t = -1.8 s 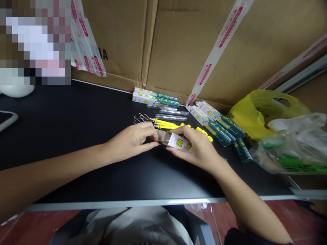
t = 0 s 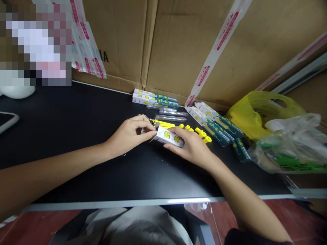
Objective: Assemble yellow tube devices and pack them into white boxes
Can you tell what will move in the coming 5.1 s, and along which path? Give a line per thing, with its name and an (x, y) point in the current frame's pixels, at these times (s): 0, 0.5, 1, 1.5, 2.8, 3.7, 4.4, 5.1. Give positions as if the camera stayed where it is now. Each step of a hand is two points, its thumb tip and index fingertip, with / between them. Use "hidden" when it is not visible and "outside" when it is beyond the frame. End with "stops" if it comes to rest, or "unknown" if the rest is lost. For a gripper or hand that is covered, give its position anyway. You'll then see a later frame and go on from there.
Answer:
white and teal product box: (181, 142) (185, 141) (184, 142) (184, 143) (183, 143) (182, 145) (180, 154) (169, 138)
left hand: (156, 132)/(155, 135) (157, 135)/(157, 121) (156, 134)/(159, 124) (156, 135)/(156, 132) (159, 129)/(155, 131) (158, 132)/(153, 132) (159, 157)/(156, 144) (148, 125)/(149, 130)
right hand: (164, 146)/(165, 133) (167, 144)/(168, 132) (166, 146)/(167, 135) (166, 147)/(166, 134) (165, 148)/(166, 134) (165, 149)/(164, 135) (162, 163)/(157, 148) (171, 150)/(170, 135)

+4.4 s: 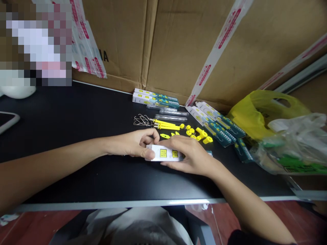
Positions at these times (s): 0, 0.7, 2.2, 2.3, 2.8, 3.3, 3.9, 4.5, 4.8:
white and teal product box: (180, 154) (169, 139) (158, 91) stops
yellow plastic rod: (169, 128) (169, 128) (169, 128) (169, 128) (169, 128) (169, 128) (165, 130) (157, 133) (156, 135)
left hand: (159, 157)/(156, 144) (148, 124)/(149, 130) (137, 83)/(138, 89) (137, 85)/(139, 90) (140, 89)/(142, 89) (150, 129)/(154, 126) (152, 132)/(156, 128) (154, 134)/(155, 133) (155, 137)/(159, 134)
right hand: (162, 164)/(157, 148) (171, 150)/(170, 135) (171, 95)/(177, 91) (171, 96)/(177, 93) (174, 105)/(176, 102) (171, 129)/(171, 129) (169, 128)/(169, 131) (166, 135)/(167, 136) (166, 136)/(167, 138)

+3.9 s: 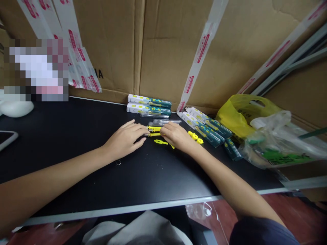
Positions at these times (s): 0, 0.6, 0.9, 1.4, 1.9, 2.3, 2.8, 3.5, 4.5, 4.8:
yellow plastic rod: (158, 135) (150, 138) (150, 140) (147, 143) (149, 145) (149, 145) (147, 143) (142, 139) (149, 145) (150, 147)
yellow ring cap: hidden hidden hidden hidden hidden hidden hidden (187, 136) (163, 144) (159, 147)
left hand: (145, 138)/(149, 134) (147, 140)/(149, 139) (148, 142)/(152, 139) (147, 144)/(152, 140) (147, 146)/(151, 143) (147, 147)/(149, 145) (144, 144)/(146, 142) (143, 141)/(143, 138) (148, 147)/(149, 147) (149, 149)/(150, 149)
right hand: (161, 133)/(162, 136) (158, 140)/(159, 140) (158, 141)/(160, 142) (181, 129)/(181, 131) (181, 133)/(180, 132) (171, 138)/(170, 138) (174, 133)/(174, 135) (187, 136)/(185, 135) (163, 149)/(164, 145) (158, 151)/(160, 147)

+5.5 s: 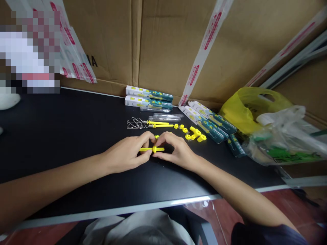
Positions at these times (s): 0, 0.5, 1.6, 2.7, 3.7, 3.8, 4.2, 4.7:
yellow plastic rod: (148, 149) (145, 144) (135, 123) (140, 140) (141, 140) (140, 141) (142, 143) (140, 144)
yellow ring cap: (154, 150) (146, 143) hidden hidden hidden hidden hidden hidden
metal wire hook: (115, 158) (115, 158) (115, 158) (150, 152) (152, 144) (153, 141) (155, 141) (154, 144)
left hand: (149, 152)/(152, 146) (150, 144)/(149, 146) (143, 122)/(145, 124) (150, 143)/(147, 146) (151, 143)/(147, 147) (152, 140)/(149, 146) (150, 142)/(149, 148) (146, 144)/(151, 146)
right hand: (153, 157)/(157, 149) (156, 152)/(157, 143) (148, 156)/(142, 148) (156, 152)/(155, 153) (156, 142)/(159, 144) (156, 140)/(159, 143) (157, 141)/(161, 144) (156, 143)/(160, 145)

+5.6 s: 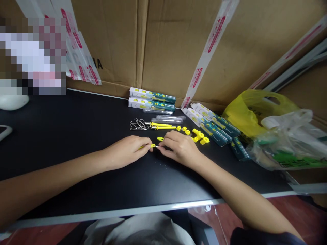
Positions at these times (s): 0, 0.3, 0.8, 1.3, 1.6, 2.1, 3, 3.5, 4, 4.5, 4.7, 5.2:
left hand: (150, 146)/(151, 153) (151, 146)/(150, 153) (150, 146)/(147, 153) (150, 146)/(146, 154) (151, 146)/(146, 154) (150, 146)/(148, 154) (150, 147)/(148, 152) (151, 148)/(145, 155) (149, 146)/(147, 153) stops

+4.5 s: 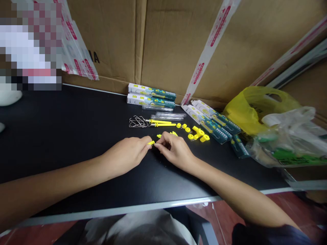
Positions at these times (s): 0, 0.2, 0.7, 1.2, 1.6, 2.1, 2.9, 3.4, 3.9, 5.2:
left hand: (150, 146)/(147, 152) (150, 146)/(147, 150) (150, 143)/(148, 150) (151, 144)/(151, 150) (149, 144)/(148, 149) (150, 144)/(150, 145) (149, 145)/(146, 151) (149, 145)/(147, 151) (147, 146)/(145, 151) (152, 140)/(149, 139)

